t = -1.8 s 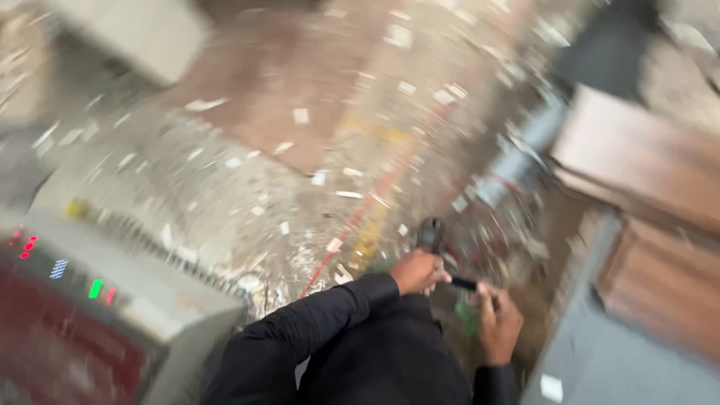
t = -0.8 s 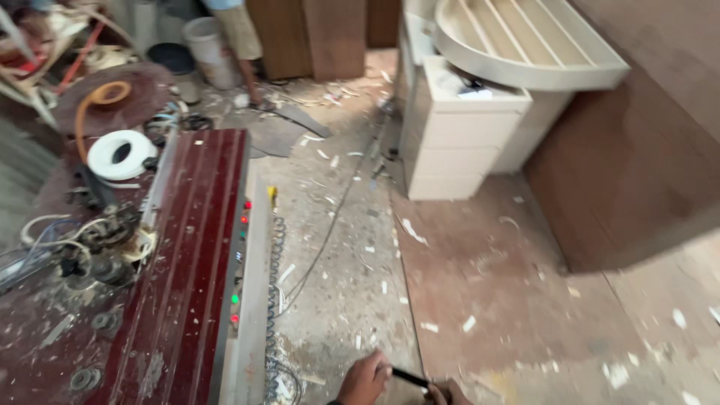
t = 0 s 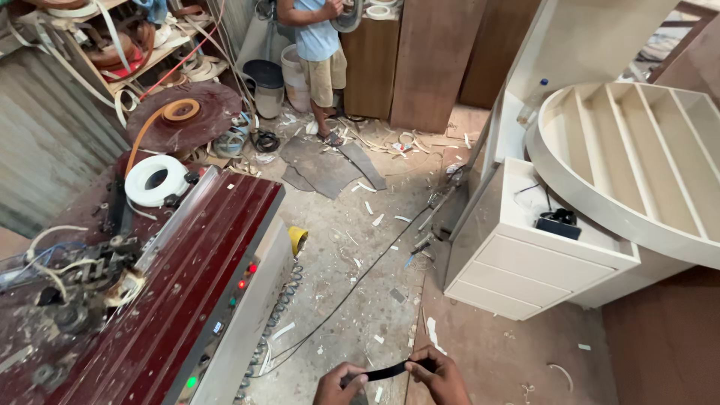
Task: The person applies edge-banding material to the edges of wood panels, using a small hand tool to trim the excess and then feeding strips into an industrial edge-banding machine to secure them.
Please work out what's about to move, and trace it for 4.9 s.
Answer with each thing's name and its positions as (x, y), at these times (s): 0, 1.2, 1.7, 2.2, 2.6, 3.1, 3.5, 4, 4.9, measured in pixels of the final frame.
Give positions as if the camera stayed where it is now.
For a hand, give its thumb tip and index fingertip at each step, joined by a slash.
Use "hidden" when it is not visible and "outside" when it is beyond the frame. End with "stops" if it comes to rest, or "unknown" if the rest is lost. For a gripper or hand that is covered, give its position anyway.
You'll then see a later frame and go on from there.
short black edge-banding strip: (386, 371) hidden hidden (364, 35) (361, 9) (366, 7) (362, 15) (359, 21) (366, 24)
dark grey edge-banding roll: (348, 13) (348, 13) (348, 13) (348, 13) (343, 0) (357, 11) (354, 15) (349, 23) (357, 30)
left hand: (366, 377)/(363, 375) (361, 141)/(358, 139) (348, 67)/(346, 65) outside (347, 6)/outside (360, 12)/(355, 10) (357, 16)/(353, 11) (352, 19)/(346, 19) (360, 27)/(353, 32)
right hand: (410, 364)/(414, 364) (366, 147)/(370, 149) (355, 86)/(355, 89) (362, 33)/(360, 39) (352, 8)/(361, 10) (364, 3)/(364, 10) (360, 13)/(363, 18) (354, 19)/(357, 24) (362, 24)/(365, 29)

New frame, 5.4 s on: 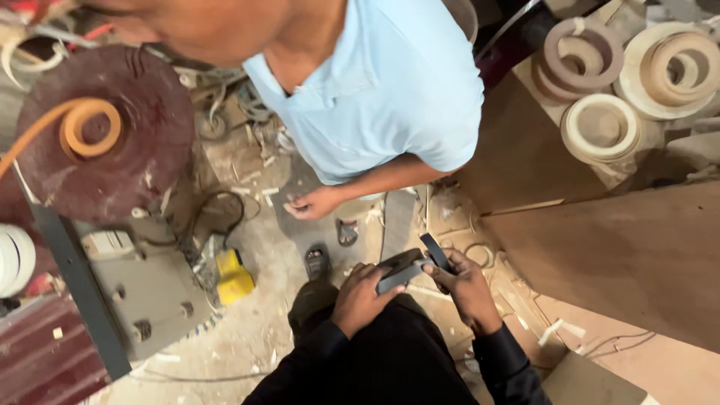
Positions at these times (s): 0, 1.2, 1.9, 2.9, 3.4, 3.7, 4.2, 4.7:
short black edge-banding strip: (435, 252) (372, 335) (360, 329) outside (180, 388) outside outside outside
dark grey edge-banding roll: (399, 271) (352, 372) (351, 358) outside outside outside outside outside
left hand: (402, 290)/(389, 271) (371, 379)/(355, 355) (359, 350)/(359, 338) outside outside outside outside outside
right hand: (427, 266)/(431, 266) (365, 357)/(366, 348) (352, 345)/(350, 329) outside (190, 403)/(194, 393) outside outside outside

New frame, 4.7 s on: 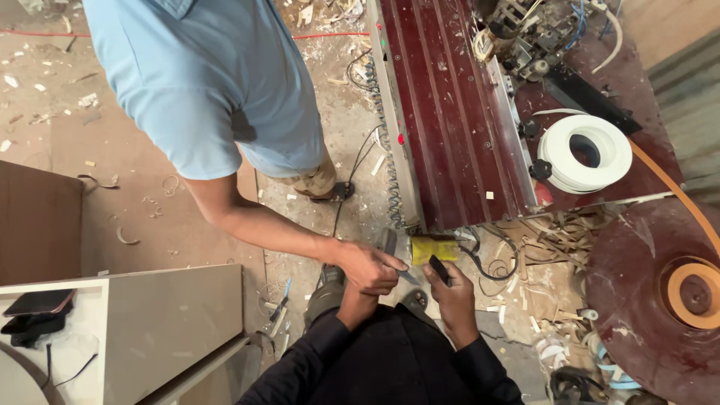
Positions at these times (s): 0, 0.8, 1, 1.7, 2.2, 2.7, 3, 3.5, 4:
short black edge-banding strip: (440, 269) (433, 268) (432, 270) (423, 272) (427, 272) (502, 288) (555, 271) (524, 271) (586, 325)
dark grey edge-banding roll: (389, 245) (372, 237) (376, 239) (390, 246) (359, 252) (383, 239) (421, 282) (450, 188) (457, 184)
left hand: (382, 277)/(386, 269) (383, 281)/(389, 270) (373, 263)/(378, 262) (380, 268)/(381, 263) (355, 240)/(353, 230) (403, 213)/(395, 217) (406, 226)/(408, 231) (413, 196)/(419, 189) (438, 221)/(434, 186)
right hand: (427, 268)/(426, 270) (422, 268)/(420, 269) (420, 270)/(418, 269) (411, 274)/(412, 272) (418, 273)/(425, 279) (494, 292)/(503, 293) (560, 273)/(560, 269) (540, 276)/(538, 270) (593, 329)/(593, 327)

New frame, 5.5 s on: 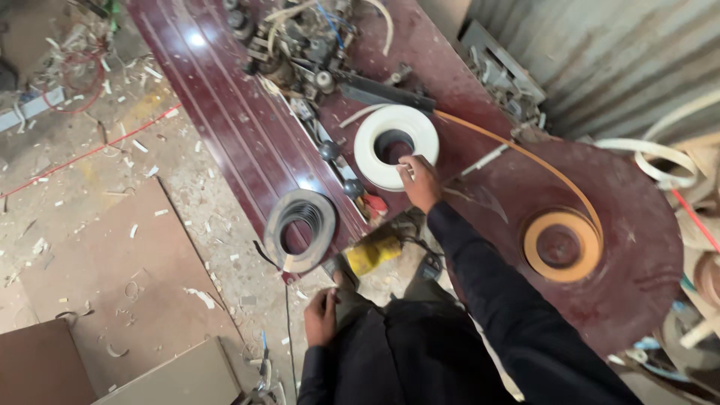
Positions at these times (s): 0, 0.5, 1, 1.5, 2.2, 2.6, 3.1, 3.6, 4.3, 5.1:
short black edge-banding strip: (403, 166) (391, 139) (394, 148) (392, 143) hidden hidden hidden hidden hidden hidden
left hand: (332, 287)/(334, 289) (282, 286)/(287, 286) (256, 264)/(262, 265) (273, 265)/(281, 267) (306, 262)/(310, 261) (333, 263)/(335, 262) (341, 285)/(343, 285) (315, 287)/(319, 287) (325, 260)/(328, 262) (329, 260)/(331, 262)
right hand: (399, 168)/(403, 161) (384, 147)/(391, 141) (393, 157)/(395, 152) (382, 156)/(392, 161) (588, 233)/(622, 231) (577, 238)/(601, 241) (532, 241)/(505, 251) (506, 138)/(500, 146) (505, 293)/(533, 285) (554, 297)/(551, 296)

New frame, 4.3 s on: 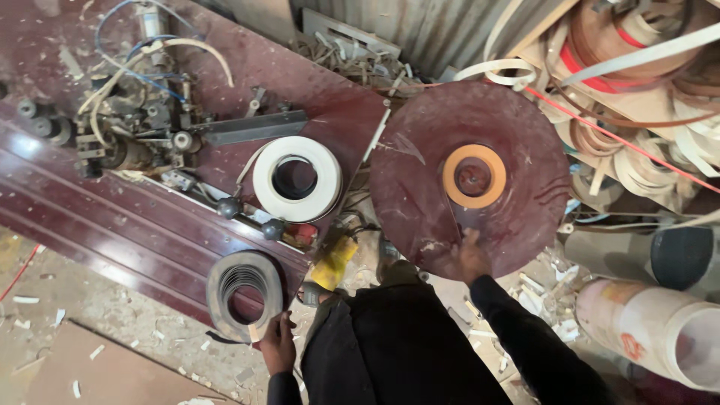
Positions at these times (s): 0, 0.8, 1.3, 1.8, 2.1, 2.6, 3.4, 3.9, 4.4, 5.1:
orange edge-banding roll: (474, 175) (480, 180) (484, 183) (484, 182) (481, 181) (475, 183) (483, 179) (483, 182) (479, 179) (374, 148)
left hand: (286, 316)/(290, 314) (290, 313)/(293, 312) (265, 313)/(268, 315) (280, 321)/(283, 322) (288, 320)/(292, 319) (299, 327)/(302, 325) (293, 327)/(296, 324) (284, 335)/(288, 331) (289, 326)/(293, 323) (272, 353)/(279, 349)
right hand: (453, 245)/(470, 225) (489, 227)/(487, 227) (487, 205)/(490, 192) (476, 236)/(469, 230) (531, 213)/(532, 201) (483, 141)/(481, 141) (463, 149)/(464, 135) (429, 194)/(433, 187) (448, 198)/(466, 185) (362, 188)/(369, 171)

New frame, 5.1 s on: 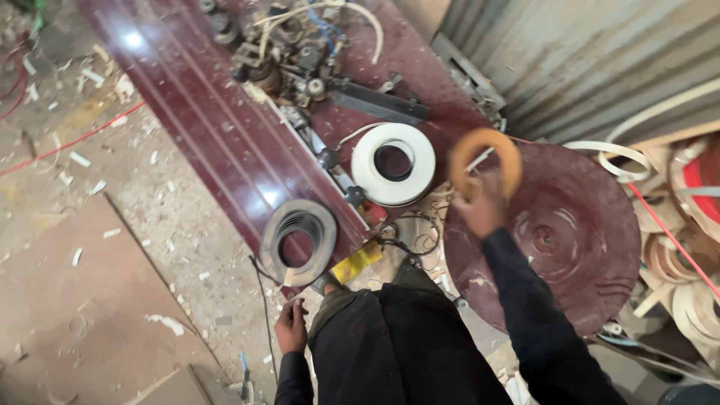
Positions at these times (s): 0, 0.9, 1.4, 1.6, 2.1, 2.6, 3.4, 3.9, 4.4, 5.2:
dark grey edge-banding roll: (298, 242) (298, 241) (296, 243) (294, 243) (265, 256) (273, 276) (277, 294) (289, 291) (307, 277) (311, 290)
orange edge-banding roll: (485, 166) (390, 163) stops
beige masking tape piece: (289, 277) hidden hidden (289, 279) (264, 268) (290, 294) (307, 272) (315, 271) (328, 279) (337, 277)
left hand: (298, 302)/(303, 301) (281, 259)/(251, 266) (279, 260)/(261, 269) (263, 277)/(266, 276) (250, 299)/(264, 285) (305, 294)/(301, 281) (326, 290)/(300, 289) (321, 296)/(307, 286) (330, 309)/(322, 281) (313, 321)/(322, 282)
right hand: (456, 195)/(471, 184) (377, 219)/(382, 202) (305, 295)/(291, 269) (298, 293)/(282, 270) (284, 289)/(277, 263) (298, 319)/(289, 279) (325, 276)/(320, 273) (337, 275)/(333, 275) (342, 275)/(337, 278) (343, 260)/(342, 263)

